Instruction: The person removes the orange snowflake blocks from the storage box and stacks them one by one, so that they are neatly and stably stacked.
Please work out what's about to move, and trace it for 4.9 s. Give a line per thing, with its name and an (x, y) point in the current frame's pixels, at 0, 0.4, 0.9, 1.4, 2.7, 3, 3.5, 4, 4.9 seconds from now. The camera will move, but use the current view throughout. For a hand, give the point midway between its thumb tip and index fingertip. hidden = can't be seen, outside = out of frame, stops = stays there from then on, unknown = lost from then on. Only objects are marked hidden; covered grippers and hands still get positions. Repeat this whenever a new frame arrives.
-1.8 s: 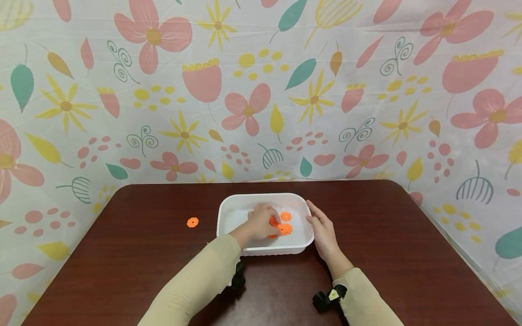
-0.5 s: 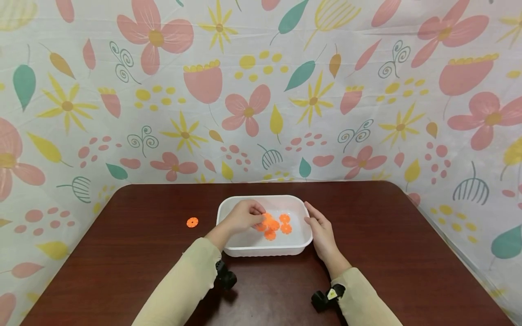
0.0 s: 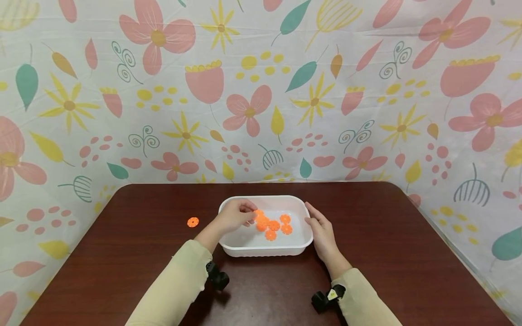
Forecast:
orange snowflake block: (259, 216) (253, 214) (244, 209) (235, 206) (209, 208) (203, 209) (194, 214) (192, 217) (193, 220)
left hand: (265, 213) (259, 212) (252, 207) (242, 203) (214, 204) (208, 206) (198, 209) (195, 213) (197, 217)

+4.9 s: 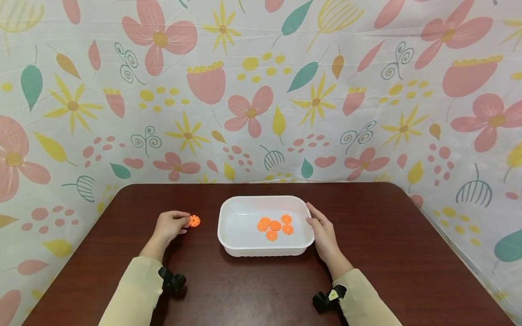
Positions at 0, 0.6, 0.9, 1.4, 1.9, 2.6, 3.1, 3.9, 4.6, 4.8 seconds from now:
left hand: (198, 217) (199, 218) (199, 218) (197, 217) (200, 208) (219, 204) (231, 204) (243, 204) (257, 207) (261, 208)

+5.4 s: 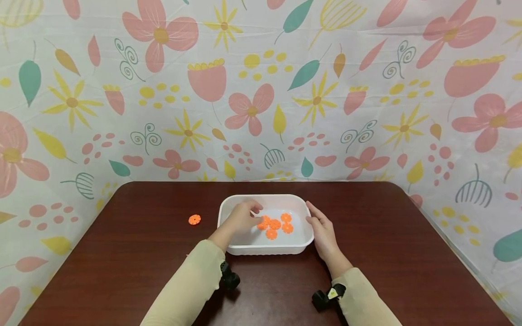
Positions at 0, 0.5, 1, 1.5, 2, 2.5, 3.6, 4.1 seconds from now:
orange snowflake block: (263, 225) (263, 225) (263, 224) (263, 225) (261, 225) (259, 224) (258, 218) (254, 214)
left hand: (271, 214) (270, 223) (272, 225) (271, 227) (267, 225) (263, 221) (265, 215) (260, 211)

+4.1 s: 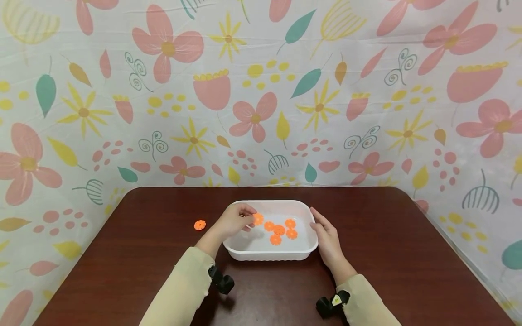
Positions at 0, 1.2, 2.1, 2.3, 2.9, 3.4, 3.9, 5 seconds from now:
orange snowflake block: (258, 219) (231, 212) (204, 214) (202, 217) (200, 222) stops
left hand: (264, 216) (238, 209) (210, 211) (207, 213) (206, 219) (205, 222) (204, 222) (213, 212)

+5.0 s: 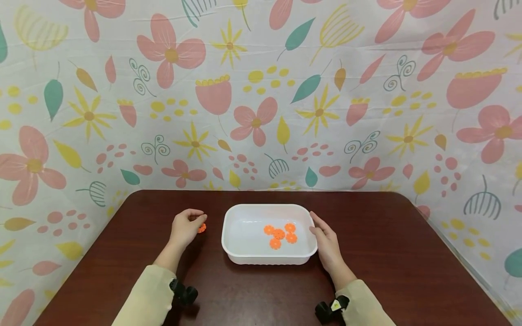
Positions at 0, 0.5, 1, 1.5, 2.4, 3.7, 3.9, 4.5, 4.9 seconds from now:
left hand: (213, 215) (227, 212) (238, 211) (248, 211) (267, 216) (286, 223) (287, 226) (287, 232) (286, 233)

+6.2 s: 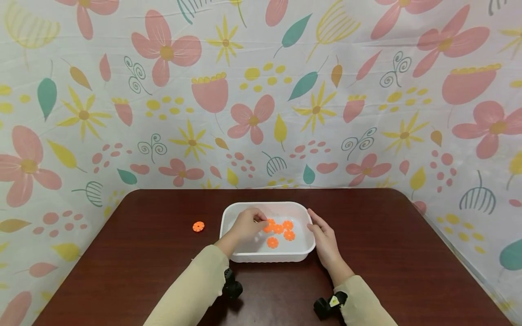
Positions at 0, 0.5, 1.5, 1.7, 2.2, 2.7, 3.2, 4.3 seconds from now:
orange snowflake block: (270, 224) (268, 223) (259, 215) (254, 211) (242, 206) (228, 205) (217, 209) (203, 214)
left hand: (276, 223) (273, 222) (264, 214) (260, 210) (249, 204) (233, 204) (221, 207) (209, 214)

